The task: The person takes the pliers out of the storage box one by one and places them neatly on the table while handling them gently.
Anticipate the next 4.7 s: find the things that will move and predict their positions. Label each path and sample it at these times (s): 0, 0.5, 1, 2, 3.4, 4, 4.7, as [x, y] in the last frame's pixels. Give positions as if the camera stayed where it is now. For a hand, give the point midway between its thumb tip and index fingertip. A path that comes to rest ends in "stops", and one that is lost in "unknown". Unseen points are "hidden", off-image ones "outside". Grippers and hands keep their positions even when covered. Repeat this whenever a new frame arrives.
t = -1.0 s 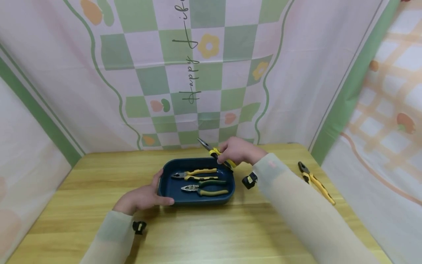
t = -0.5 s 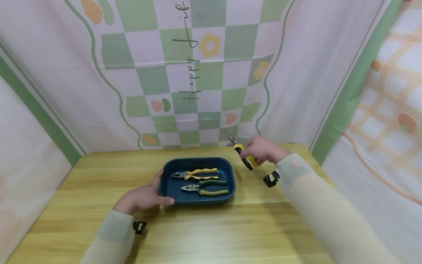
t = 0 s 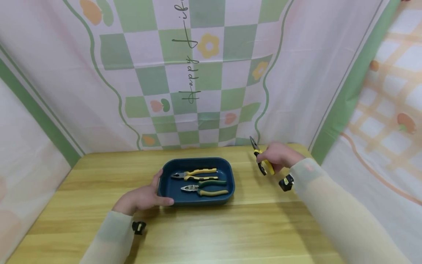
yellow and black needle-nose pliers: [259, 155] [272, 170] [276, 177] [277, 182] [297, 188] stops
right hand: [270, 163] [282, 174] [286, 182] [281, 179] [300, 186] [301, 186] [293, 176]

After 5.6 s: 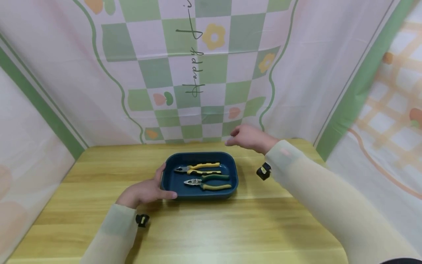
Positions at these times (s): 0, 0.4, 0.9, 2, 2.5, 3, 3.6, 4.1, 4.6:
right hand: [236, 140] [219, 147] [218, 166] [211, 182] [212, 188] [214, 187] stops

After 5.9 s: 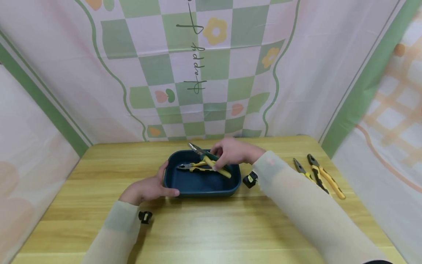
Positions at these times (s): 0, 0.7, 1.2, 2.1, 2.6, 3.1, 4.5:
green and olive handled pliers: [210, 159] [222, 149] [239, 144] [273, 152] [278, 166] [279, 168] [282, 176]
right hand: [220, 162] [231, 152] [249, 147] [282, 155] [285, 169] [286, 173] [283, 172]

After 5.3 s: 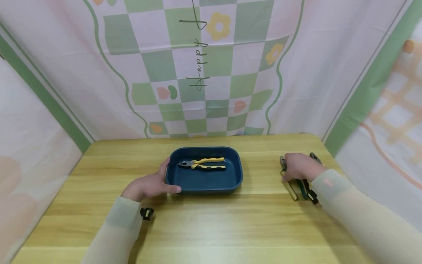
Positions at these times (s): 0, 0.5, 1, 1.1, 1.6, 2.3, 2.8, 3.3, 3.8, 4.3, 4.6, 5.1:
right hand: [292, 171] [295, 172] [295, 171] [295, 171] [295, 170] [270, 134] [246, 131] [225, 142] [216, 151] [211, 155] [211, 162] [218, 171]

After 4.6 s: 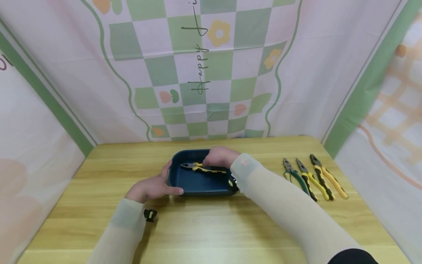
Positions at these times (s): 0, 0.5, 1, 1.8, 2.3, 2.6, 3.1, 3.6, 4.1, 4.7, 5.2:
yellow and black combination pliers: [203, 167] [203, 168] [204, 171] [204, 175] [204, 175] [205, 176] [206, 173] [208, 167] [217, 155] [235, 144] [248, 144]
right hand: [213, 164] [219, 173] [219, 174] [211, 174] [213, 176] [215, 177] [215, 176] [215, 169] [222, 152] [242, 140] [254, 141]

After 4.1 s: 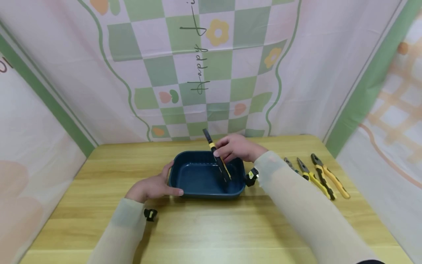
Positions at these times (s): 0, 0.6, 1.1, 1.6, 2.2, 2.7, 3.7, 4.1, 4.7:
yellow and black combination pliers: [217, 155] [235, 144] [249, 143] [257, 153] [267, 166] [270, 173] [269, 174] [271, 176] [275, 179]
right hand: [222, 152] [242, 140] [255, 140] [264, 150] [273, 163] [274, 170] stops

